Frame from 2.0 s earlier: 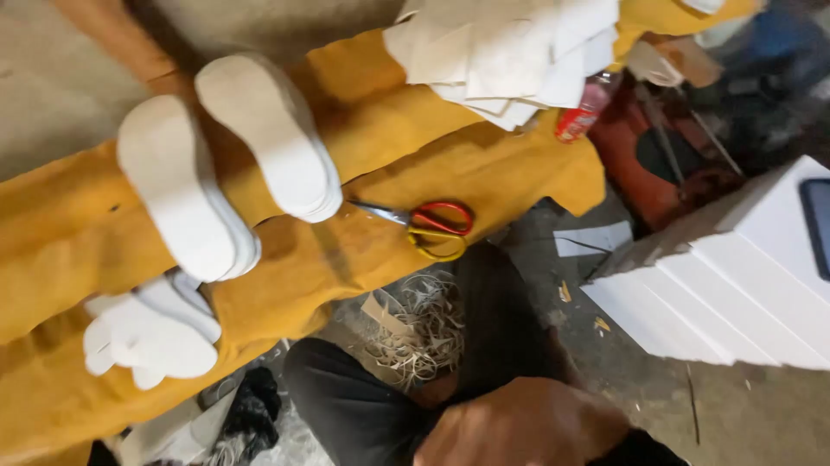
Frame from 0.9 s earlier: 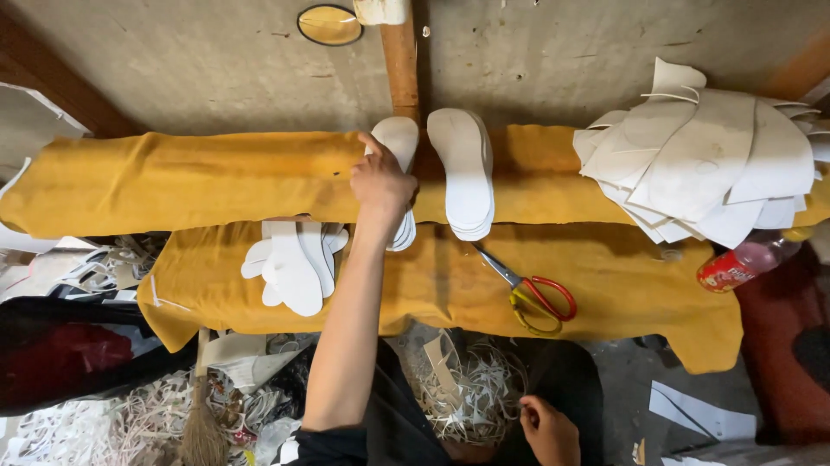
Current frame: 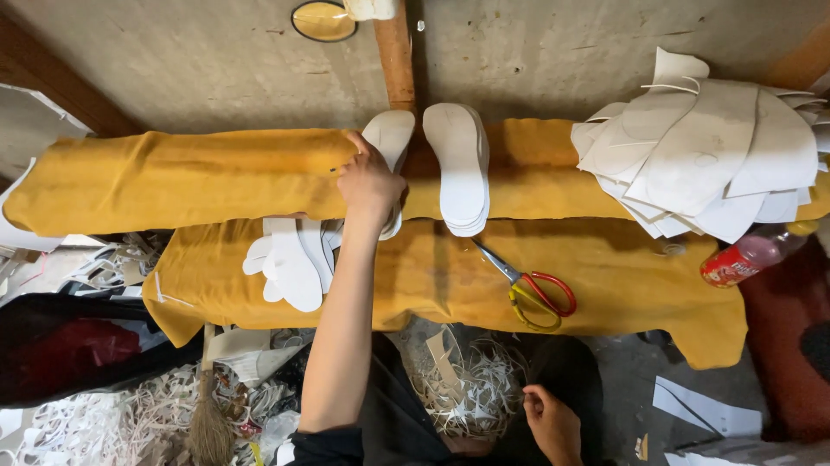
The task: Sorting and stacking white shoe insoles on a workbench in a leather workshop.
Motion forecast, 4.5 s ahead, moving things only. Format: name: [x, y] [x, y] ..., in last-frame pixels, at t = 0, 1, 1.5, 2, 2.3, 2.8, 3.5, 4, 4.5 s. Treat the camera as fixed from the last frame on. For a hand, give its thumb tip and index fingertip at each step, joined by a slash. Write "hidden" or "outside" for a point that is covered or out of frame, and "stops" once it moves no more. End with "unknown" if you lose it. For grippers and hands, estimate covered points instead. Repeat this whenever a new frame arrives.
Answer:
white insole: [386, 155] [381, 152] [388, 171] [391, 174] [390, 175] [378, 177] stops
left hand: [395, 186]/[346, 134] [404, 177]/[350, 153] [414, 133]/[358, 93] [400, 143]/[363, 104] [417, 138]/[363, 94] [498, 118]/[443, 89] [489, 123]/[472, 111] [487, 133]/[460, 108] [318, 240]/[313, 228]

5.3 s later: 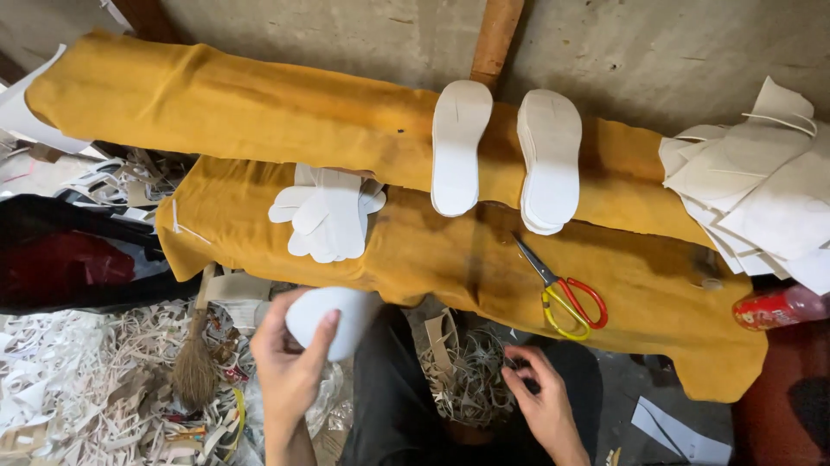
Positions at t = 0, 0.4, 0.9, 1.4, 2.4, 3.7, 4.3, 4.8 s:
white insole: [331, 321] [549, 242] [548, 150] [571, 148] stops
white insole: [340, 215] [340, 215] [340, 215] [340, 215] [411, 162] [452, 146] stops
white insole: hidden hidden hidden hidden hidden [315, 202] [317, 200] [345, 193]
left hand: [338, 315]/[326, 299] [402, 307]/[394, 284] [400, 363]/[388, 339] [346, 276]/[339, 264] [443, 156]/[398, 121] [327, 223]/[289, 211] [325, 218]/[305, 206] [326, 262]/[319, 228]
right hand: [507, 372]/[503, 355] [548, 236]/[548, 231] [557, 124]/[581, 107] [615, 157]/[624, 140] [610, 159]/[619, 142] [602, 157]/[604, 144] [605, 160]/[605, 147] [609, 160]/[610, 150]

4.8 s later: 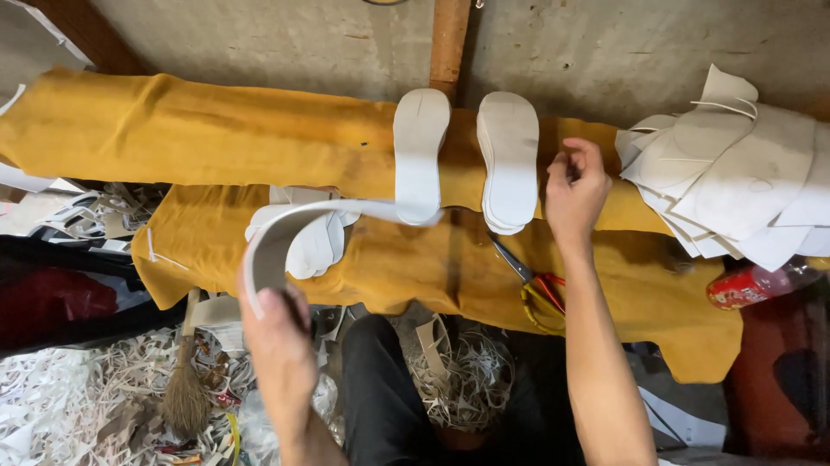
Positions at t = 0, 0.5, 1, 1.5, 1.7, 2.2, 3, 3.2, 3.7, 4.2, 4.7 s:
white insole: [305, 211] [519, 153] [509, 160] [505, 155] stops
white insole: hidden hidden hidden hidden hidden [307, 233] [305, 220] [300, 220] [287, 146] [416, 136] [416, 149]
left hand: [278, 283]/[274, 250] [539, 189]/[493, 160] [541, 229]/[506, 181] [543, 218]/[499, 170] [543, 220]/[503, 177] [469, 231]/[451, 200] [330, 239]/[279, 226] [319, 240]/[285, 226] [327, 229]/[289, 205] [435, 170]/[411, 155] [323, 217]/[303, 206]
right hand: [564, 157]/[564, 147] [571, 139]/[546, 144] [525, 136]/[541, 124] [524, 128]/[533, 117] [531, 120]/[535, 115] [550, 122]/[550, 115] [552, 130]/[545, 126] stops

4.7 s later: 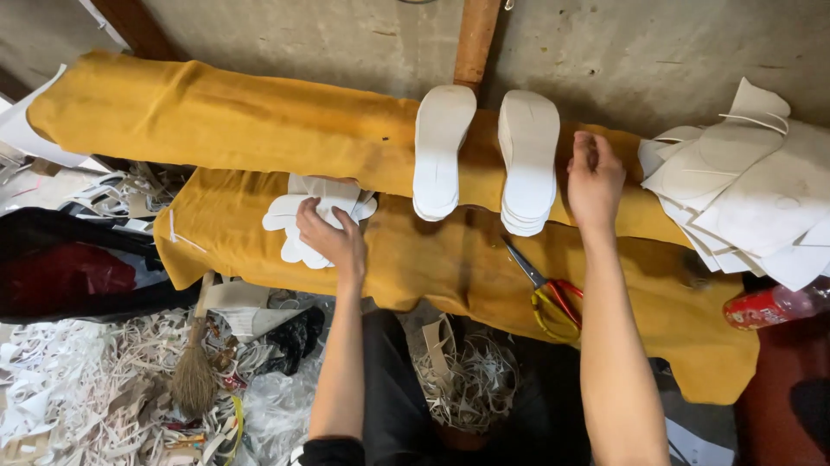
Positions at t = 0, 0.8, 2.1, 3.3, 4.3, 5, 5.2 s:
white insole: [331, 214] [292, 229] [534, 150] stops
white insole: hidden hidden [335, 219] [302, 236] [446, 117] [441, 150] [441, 150]
left hand: [342, 211]/[323, 199] [295, 256]/[299, 262] [538, 128]/[507, 114] [320, 266]/[276, 244] [477, 162]/[432, 130] [337, 235]/[308, 225] [341, 238]/[309, 222]
right hand: [580, 141]/[572, 140] [583, 144]/[573, 146] [552, 142]/[566, 124] [583, 143]/[571, 145] [583, 138]/[571, 141] [577, 145]/[565, 143] [578, 144]/[566, 145]

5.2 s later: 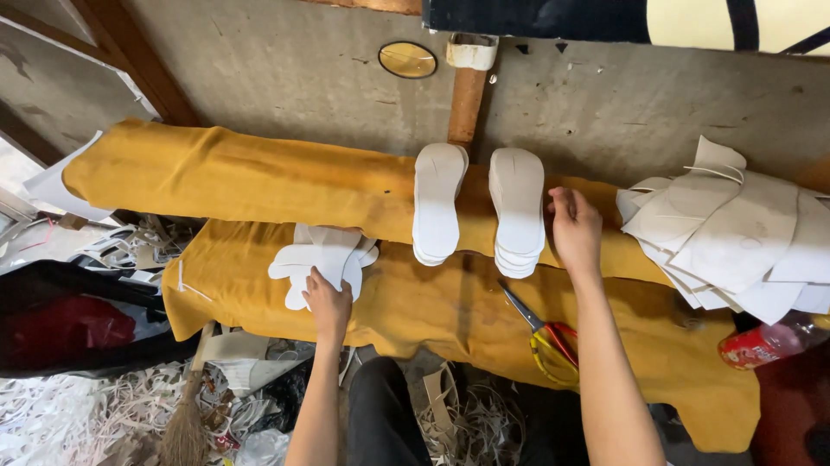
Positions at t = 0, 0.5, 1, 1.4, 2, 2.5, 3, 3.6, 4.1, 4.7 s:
white insole: [329, 261] [330, 263] [396, 177] [443, 181] [445, 193] [441, 199] [444, 191] [437, 220] stops
white insole: hidden hidden [341, 275] [341, 275] [341, 275] [341, 275] [341, 275] [329, 269] [324, 263] [368, 230]
left hand: [344, 282]/[313, 268] [339, 285]/[305, 278] [412, 231]/[373, 219] [457, 216]/[431, 211] [482, 169]/[427, 129] [473, 168]/[438, 142] [455, 169]/[418, 138] [337, 299]/[306, 287] [328, 288]/[297, 279] [377, 241]/[366, 221]
right hand: [559, 192]/[549, 193] [560, 193]/[550, 193] [562, 190]/[553, 193] [560, 187]/[552, 191] [556, 185]/[550, 187] [557, 186]/[549, 189] [563, 187]/[552, 194] [562, 202]/[553, 205] [536, 216]/[531, 225] [560, 197]/[559, 213]

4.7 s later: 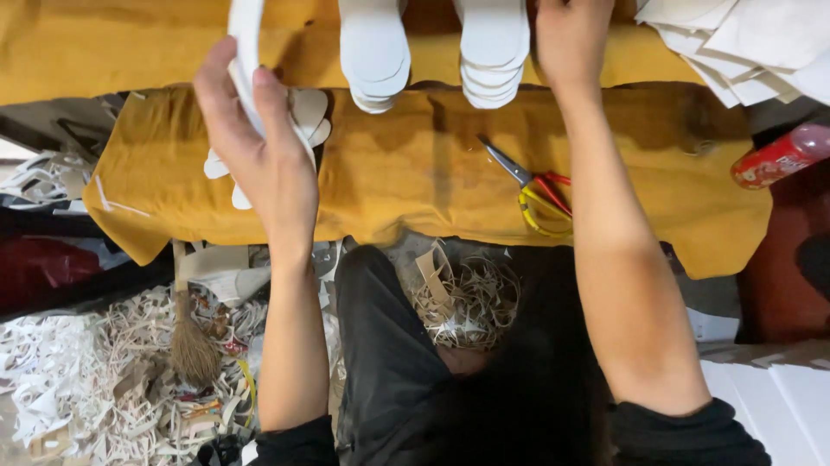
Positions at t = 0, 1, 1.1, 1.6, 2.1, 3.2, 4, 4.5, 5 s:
white insole: [249, 65] [373, 23] [371, 24] [375, 33] [370, 23] [370, 9] [370, 9] [381, 18] [385, 26]
white insole: hidden hidden hidden hidden hidden [261, 142] [523, 4] [484, 21] [483, 25]
left hand: [258, 74]/[238, 47] [385, 24]/outside [386, 29]/outside outside outside [269, 182]/[265, 181] outside [418, 9]/outside [419, 11]/outside
right hand: outside/[546, 19] outside/[558, 8] outside/[558, 7] outside/[549, 6] outside/[549, 10] outside outside outside outside

